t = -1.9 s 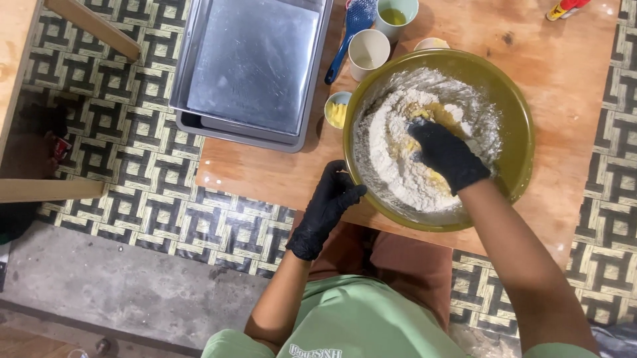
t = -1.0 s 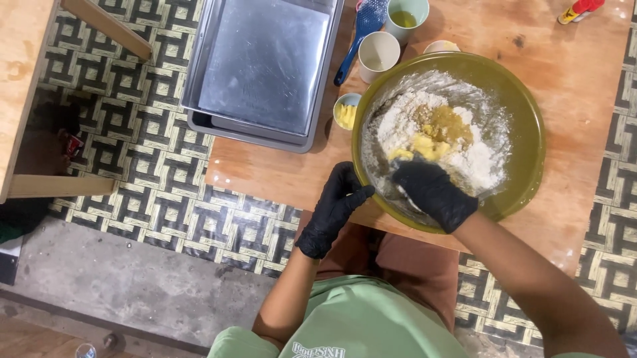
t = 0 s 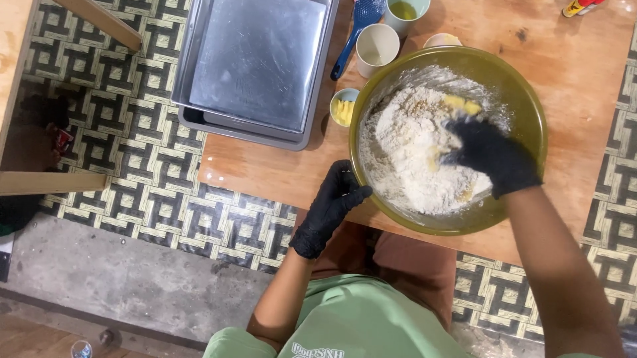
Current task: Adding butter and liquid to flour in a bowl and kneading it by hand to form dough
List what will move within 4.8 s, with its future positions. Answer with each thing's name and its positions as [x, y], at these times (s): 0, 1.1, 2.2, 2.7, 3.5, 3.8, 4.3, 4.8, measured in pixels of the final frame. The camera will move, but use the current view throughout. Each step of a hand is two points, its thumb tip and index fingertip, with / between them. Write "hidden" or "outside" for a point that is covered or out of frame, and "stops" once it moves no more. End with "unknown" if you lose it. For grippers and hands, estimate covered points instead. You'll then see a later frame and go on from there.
right hand: [437, 164]/[439, 121] [408, 159]/[404, 123] [428, 148]/[430, 110] [416, 167]/[412, 139] [420, 176]/[406, 136] [413, 177]/[400, 163] [421, 157]/[420, 117] [417, 158]/[412, 136]

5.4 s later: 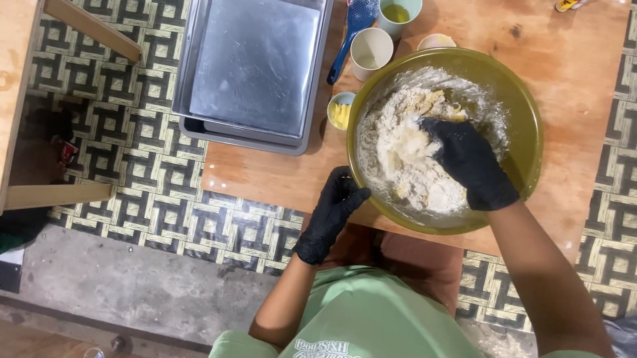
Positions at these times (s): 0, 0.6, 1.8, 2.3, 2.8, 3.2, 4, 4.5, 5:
right hand: [426, 147]/[417, 121] [390, 187]/[383, 163] [443, 165]/[432, 114] [408, 165]/[396, 137] [395, 144]/[396, 106] [412, 186]/[395, 169] [456, 155]/[432, 134] [417, 162]/[414, 125] [366, 164]/[369, 152]

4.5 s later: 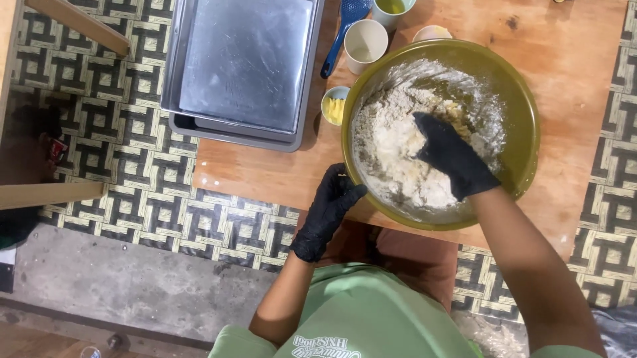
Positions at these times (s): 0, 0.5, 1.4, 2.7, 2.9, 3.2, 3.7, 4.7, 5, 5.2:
right hand: [415, 157]/[412, 119] [363, 159]/[366, 147] [410, 137]/[421, 83] [414, 121]/[416, 100] [424, 134]/[434, 106] [427, 148]/[430, 115] [424, 140]/[440, 99] [418, 143]/[421, 104] [412, 168]/[397, 130] [391, 187]/[385, 178]

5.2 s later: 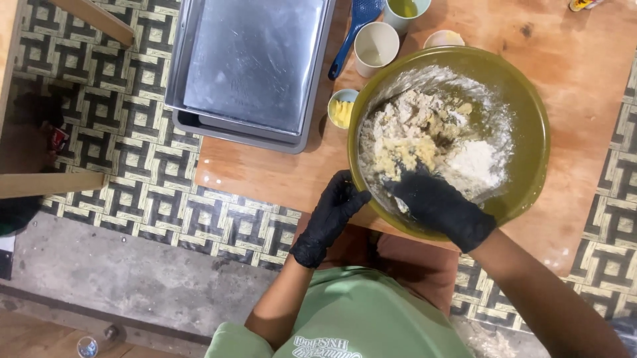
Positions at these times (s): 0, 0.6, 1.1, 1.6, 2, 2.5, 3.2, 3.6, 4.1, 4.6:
right hand: [394, 193]/[388, 184] [428, 151]/[426, 119] [400, 165]/[387, 145] [437, 160]/[429, 131] [433, 156]/[436, 110] [433, 168]/[422, 144] [460, 155]/[444, 137] [453, 156]/[462, 125] [416, 188]/[417, 149] [431, 161]/[425, 118]

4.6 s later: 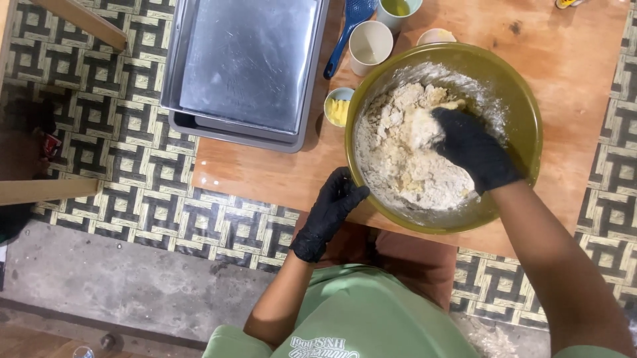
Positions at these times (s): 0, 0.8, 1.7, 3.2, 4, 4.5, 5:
flour and butter dough mixture: [422, 146] [422, 144] [425, 139] [430, 137] [419, 147] [429, 134] [424, 147]
left hand: [373, 182]/[359, 171] [376, 179]/[362, 170] [371, 183]/[366, 175] [380, 185]/[365, 182] [374, 185]/[360, 181] [378, 182]/[364, 181] [377, 184]/[361, 173]
right hand: [428, 154]/[421, 112] [431, 167]/[423, 142] [439, 204]/[441, 149] [405, 150]/[388, 141] [415, 148]/[416, 111] [393, 176]/[380, 148] [429, 151]/[441, 93]

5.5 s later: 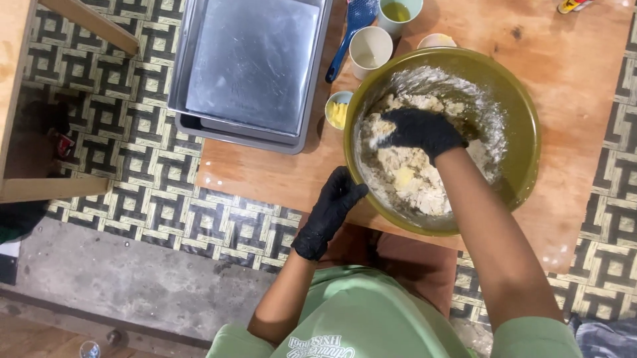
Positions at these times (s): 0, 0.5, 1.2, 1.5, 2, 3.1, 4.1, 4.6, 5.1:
right hand: [387, 149]/[380, 115] [411, 163]/[410, 135] [434, 166]/[432, 128] [440, 167]/[429, 133] [423, 171]/[427, 145] [440, 168]/[452, 144] [440, 147]/[447, 119] [427, 153]/[443, 107] [434, 149]/[451, 101]

